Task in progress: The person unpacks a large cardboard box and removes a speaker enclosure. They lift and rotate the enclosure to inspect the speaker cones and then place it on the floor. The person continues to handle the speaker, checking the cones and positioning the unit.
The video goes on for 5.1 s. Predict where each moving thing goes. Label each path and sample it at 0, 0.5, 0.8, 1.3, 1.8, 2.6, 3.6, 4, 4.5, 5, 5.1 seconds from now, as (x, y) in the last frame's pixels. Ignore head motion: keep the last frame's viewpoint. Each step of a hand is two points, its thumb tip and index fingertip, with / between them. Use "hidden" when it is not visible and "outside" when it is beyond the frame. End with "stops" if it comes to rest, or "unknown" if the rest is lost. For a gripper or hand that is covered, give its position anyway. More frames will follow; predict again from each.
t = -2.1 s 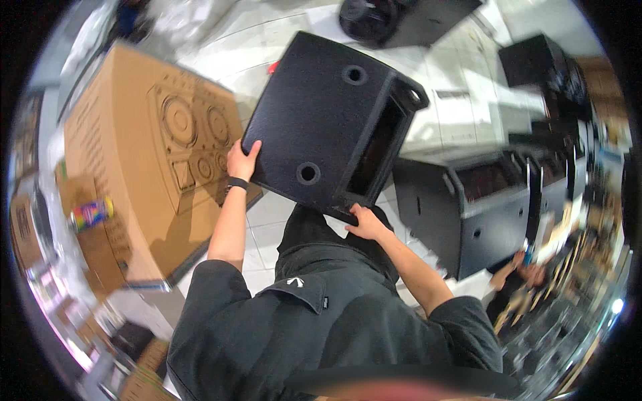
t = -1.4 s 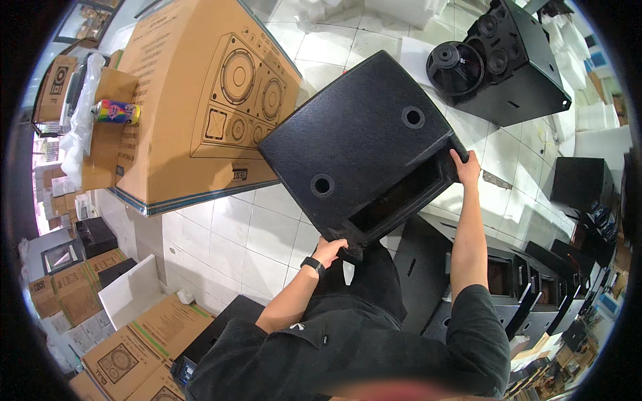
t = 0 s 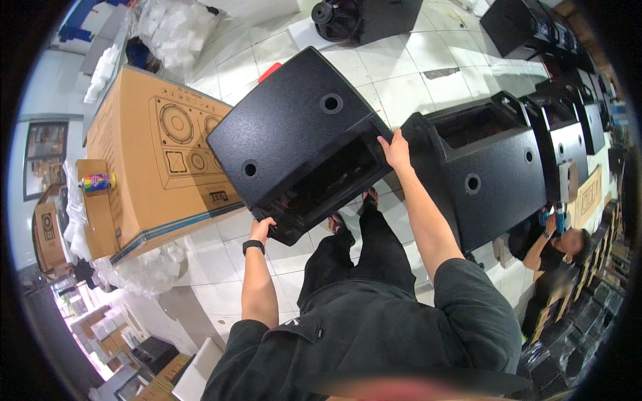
large black speaker enclosure: (299, 142) (303, 158) (309, 168) (315, 185) (321, 199) (328, 216) (322, 206) (323, 207) (322, 202) (321, 198) (321, 197)
left hand: (273, 222)/(273, 218) (263, 218)/(255, 222) (263, 227)/(261, 229) (270, 247)/(268, 249) (282, 268)/(279, 268) (293, 282)/(290, 282) (280, 263)/(277, 264) (273, 250)/(270, 251) (268, 238)/(266, 240) (266, 232)/(264, 234) (266, 230)/(263, 233)
right hand: (379, 137)/(393, 137) (380, 164)/(395, 167) (385, 182)/(399, 185) (395, 211)/(405, 213) (404, 236)/(412, 238) (412, 253)/(418, 250) (405, 231)/(412, 230) (400, 216)/(407, 216) (397, 204)/(403, 202) (395, 198)/(401, 198) (395, 197)/(401, 196)

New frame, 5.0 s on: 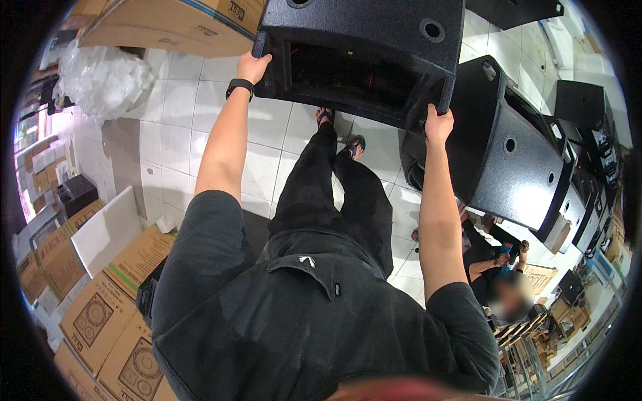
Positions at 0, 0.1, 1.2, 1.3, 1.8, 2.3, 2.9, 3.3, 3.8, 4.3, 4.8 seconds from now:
large black speaker enclosure: (359, 52) (359, 51) (362, 47) (361, 46) (363, 30) (358, 51) (346, 99) (338, 116) (338, 141) (341, 178) (342, 198)
small round black speaker driver: hidden hidden hidden hidden hidden hidden hidden (336, 46) (321, 67) (315, 113) (317, 143)
left hand: (270, 56)/(263, 60) (270, 55)/(264, 59) (274, 53)/(266, 57) (275, 53)/(267, 56) (271, 59)/(265, 62) (264, 95)/(260, 95) (261, 162)/(256, 157) (264, 184)/(261, 180) (280, 216)/(275, 209) (295, 251)/(291, 246) (303, 272)/(298, 268)
right hand: (431, 104)/(435, 110) (432, 103)/(436, 109) (435, 102)/(437, 107) (434, 102)/(437, 107) (431, 108)/(435, 112) (425, 142)/(428, 148) (395, 199)/(399, 200) (382, 215)/(389, 214) (392, 225)/(395, 225) (401, 249)/(402, 248) (400, 268)/(403, 263)

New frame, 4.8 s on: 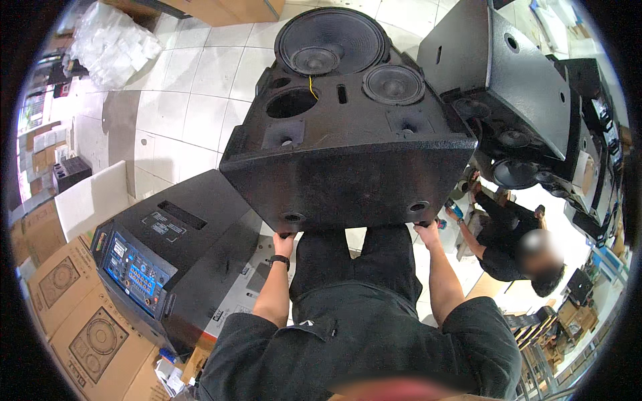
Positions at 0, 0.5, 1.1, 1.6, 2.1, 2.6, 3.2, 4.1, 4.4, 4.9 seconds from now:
large black speaker enclosure: (343, 135) (347, 131) (326, 153) (328, 146) (343, 146) (333, 147) (337, 145) (336, 146) (337, 144) (335, 141)
small round black speaker driver: (316, 60) (316, 59) (288, 68) (286, 64) (299, 66) (279, 105) (285, 108) stops
left hand: (294, 231)/(288, 226) (192, 137)/(192, 145) (277, 61)/(263, 64) (268, 52)/(263, 56) (280, 50)/(281, 54) (265, 83)/(265, 90) (273, 89)/(268, 96) (270, 97)/(260, 104) (272, 98)/(261, 104) (270, 101)/(272, 92)
right hand: (415, 226)/(418, 219) (413, 233)/(415, 226) (399, 232)/(403, 223) (401, 234)/(405, 223) (413, 232)/(414, 229) (412, 233)/(414, 230) (412, 231)/(415, 227) stops

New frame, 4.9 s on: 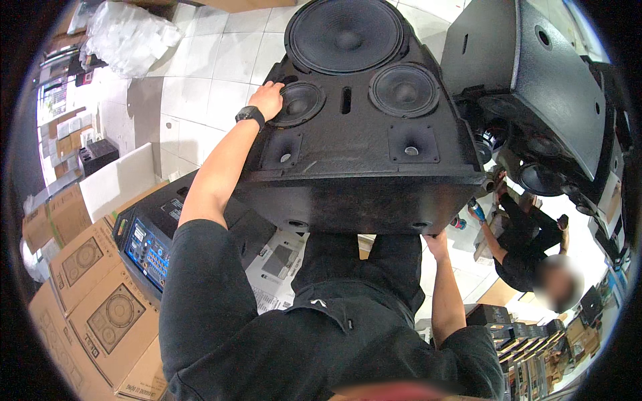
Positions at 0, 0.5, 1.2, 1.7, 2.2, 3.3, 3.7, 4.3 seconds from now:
large black speaker enclosure: (351, 132) (354, 135) (363, 136) (368, 132) (381, 145) (404, 220) (413, 228) (399, 240)
small round black speaker driver: (296, 104) (295, 105) (309, 101) (311, 93) (315, 115) (339, 192) (347, 216) (341, 254)
left hand: (278, 95)/(282, 85) (243, 109)/(242, 97) (294, 212)/(305, 212) (292, 221)/(313, 219) (336, 238)/(333, 235) (364, 287)/(360, 283) (384, 291)/(379, 287) (388, 300)/(384, 296)
right hand: (423, 234)/(427, 226) (424, 232)/(426, 224) (433, 234)/(435, 223) (439, 228)/(439, 217) (453, 226)/(454, 216) (467, 263)/(466, 257) (479, 261)/(478, 253) (474, 260)/(475, 253)

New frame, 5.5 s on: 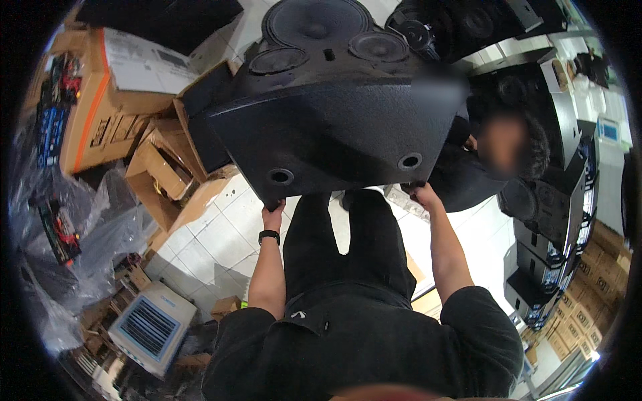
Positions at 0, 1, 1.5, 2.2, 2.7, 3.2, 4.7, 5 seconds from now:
large black speaker enclosure: (336, 105) (358, 195) (368, 232) (378, 261) (384, 271) (377, 287) (428, 301) (430, 301)
small round black speaker driver: (279, 61) (301, 163) (311, 209) (322, 259) (329, 274) hidden (389, 309) (394, 311)
left hand: (284, 200)/(279, 199) (327, 282)/(323, 279) (342, 309)/(338, 305) (366, 328)/(361, 323) (375, 335)/(370, 330) (365, 340)/(356, 337) (417, 337)/(412, 336) (419, 335)/(414, 334)
right hand: (408, 191)/(407, 185) (430, 255)/(430, 250) (434, 274)/(435, 272) (447, 283)/(446, 283) (452, 288)/(451, 287) (445, 303)/(446, 295) (477, 298)/(476, 293) (478, 296)/(477, 292)

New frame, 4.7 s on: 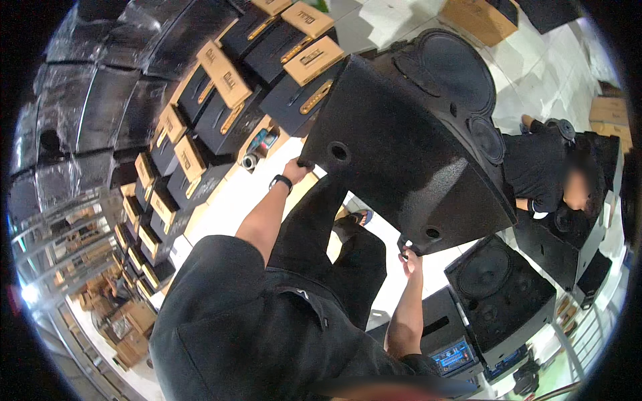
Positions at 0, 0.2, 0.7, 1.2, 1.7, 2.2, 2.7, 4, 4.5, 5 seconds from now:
large black speaker enclosure: (413, 145) (408, 153) (396, 173) (407, 184) (411, 184) (406, 173) (377, 174) (328, 224) (310, 235) (294, 242)
small round black speaker driver: (417, 73) (413, 81) (408, 99) (409, 101) (411, 102) (413, 104) (371, 107) (341, 160) (309, 176) (292, 178)
left hand: (313, 167)/(307, 162) (310, 175)/(304, 169) (293, 185)/(291, 179) (308, 199)/(306, 193) (310, 201)/(306, 191) (289, 181)/(291, 173) (264, 165)/(268, 167) (248, 219)/(250, 210) (236, 234)/(239, 226) (227, 231)/(229, 225)
right hand: (404, 251)/(409, 245) (401, 255)/(405, 250) (376, 271)/(383, 266) (399, 281)/(402, 277) (398, 284)/(404, 278) (372, 274)/(377, 270) (350, 270)/(354, 268) (316, 292)/(324, 289) (300, 299)/(308, 296) (293, 300)/(297, 296)

